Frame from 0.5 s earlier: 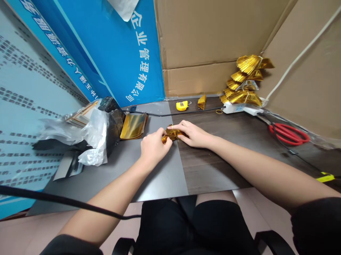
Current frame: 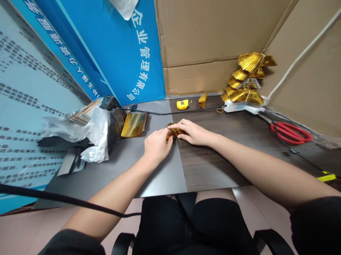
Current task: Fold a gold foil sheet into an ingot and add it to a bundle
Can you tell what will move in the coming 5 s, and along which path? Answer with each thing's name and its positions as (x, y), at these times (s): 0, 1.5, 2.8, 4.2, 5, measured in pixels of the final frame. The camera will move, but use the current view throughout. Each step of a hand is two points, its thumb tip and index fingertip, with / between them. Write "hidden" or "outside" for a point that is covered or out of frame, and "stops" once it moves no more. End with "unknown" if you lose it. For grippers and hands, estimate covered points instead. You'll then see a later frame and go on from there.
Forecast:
partly folded gold foil sheet: (174, 132) (177, 132) (175, 132) (177, 133) (178, 122)
left hand: (169, 136)/(168, 135) (172, 134)/(171, 135) (171, 134)/(169, 135) (175, 136)/(172, 124) (171, 129)/(167, 122)
right hand: (178, 136)/(167, 127) (177, 135)/(167, 127) (176, 138)/(167, 126) (177, 138)/(167, 130) (179, 124)/(179, 109)

